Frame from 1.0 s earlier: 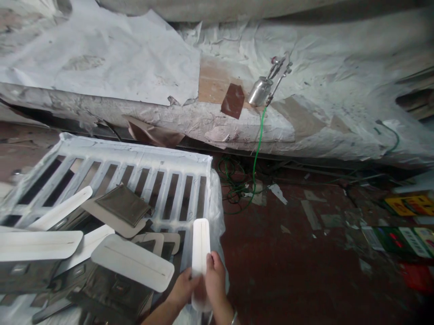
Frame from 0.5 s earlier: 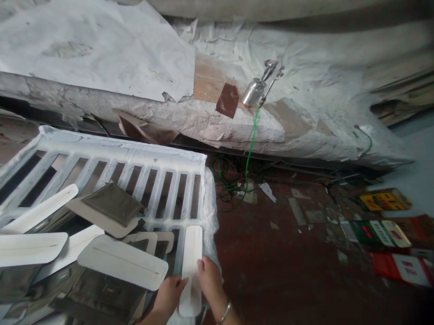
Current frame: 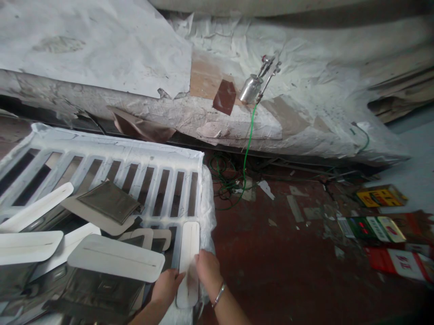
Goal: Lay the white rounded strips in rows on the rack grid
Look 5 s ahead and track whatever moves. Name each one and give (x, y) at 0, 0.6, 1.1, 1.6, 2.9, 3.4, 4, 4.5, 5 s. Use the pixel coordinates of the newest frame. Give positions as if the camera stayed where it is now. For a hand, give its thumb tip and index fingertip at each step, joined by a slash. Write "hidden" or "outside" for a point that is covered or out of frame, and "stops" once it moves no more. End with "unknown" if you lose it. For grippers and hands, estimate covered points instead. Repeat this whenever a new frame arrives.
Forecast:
white rounded strip with metal plate: (189, 264) (191, 261) (187, 234) stops
white rounded strip with metal plate: (117, 258) (117, 258) (115, 258) (206, 212) (194, 193) stops
white rounded strip with metal plate: (102, 211) (102, 211) (102, 211) (102, 211) (102, 211) (102, 211) (109, 197) (183, 179) (182, 197)
left hand: (182, 272)/(177, 285) (180, 294)/(175, 300) unknown
right hand: (200, 256)/(198, 259) (199, 254)/(200, 256) (119, 290)/(132, 242) (202, 228)/(217, 212) (201, 192)/(202, 194) (196, 205)/(195, 195) (122, 210)/(121, 204) (182, 191)/(181, 192) (181, 204)/(178, 205)

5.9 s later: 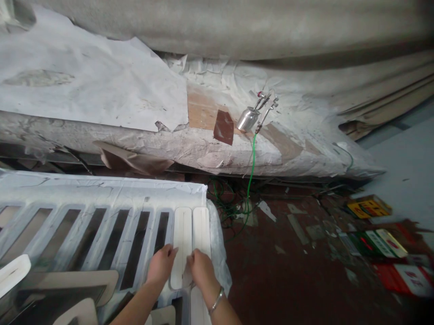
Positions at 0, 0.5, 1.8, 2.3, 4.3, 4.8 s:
left hand: (175, 248)/(171, 258) (174, 249)/(167, 259) (170, 248)/(164, 252) outside outside unknown

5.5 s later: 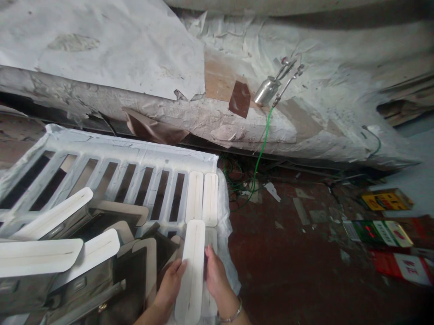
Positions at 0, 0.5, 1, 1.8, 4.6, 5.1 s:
white rounded strip with metal plate: (192, 271) (188, 276) (187, 276) (188, 273) (192, 243) (192, 243)
white rounded strip with metal plate: (170, 256) (170, 256) (170, 256) (167, 259) (179, 200) (179, 199)
left hand: (188, 262)/(188, 265) (182, 272)/(176, 288) (182, 269)/(177, 280) (163, 254)/(166, 247) (172, 200)/(170, 205) (172, 202)/(169, 206)
right hand: (208, 245)/(196, 252) (202, 269)/(197, 273) (203, 267)/(199, 269) (192, 278)/(188, 263) unknown

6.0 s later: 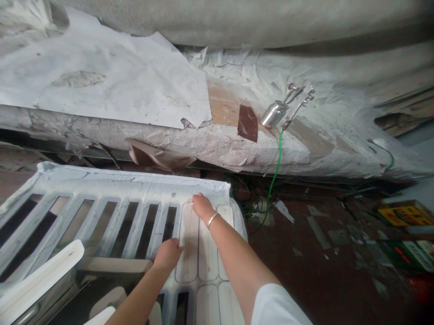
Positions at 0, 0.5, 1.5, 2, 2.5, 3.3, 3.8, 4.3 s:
left hand: (180, 247)/(177, 252) (155, 259)/(150, 265) outside unknown
right hand: (195, 204)/(193, 202) (184, 245)/(185, 244) outside outside outside outside unknown

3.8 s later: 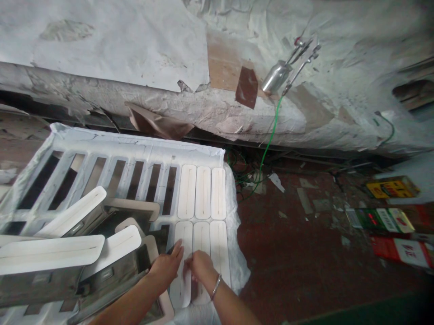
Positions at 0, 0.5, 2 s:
left hand: (169, 275)/(181, 248) (171, 268)/(181, 248) (179, 268)/(184, 245)

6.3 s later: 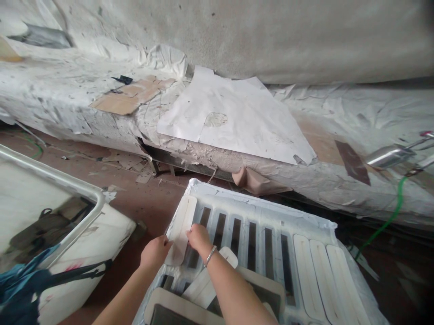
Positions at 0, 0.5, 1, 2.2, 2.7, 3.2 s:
white rounded strip with metal plate: (183, 306) (183, 306) (183, 306) outside outside outside
right hand: (188, 233)/(189, 236) (188, 233)/(190, 235) (188, 230)/(190, 223) outside unknown

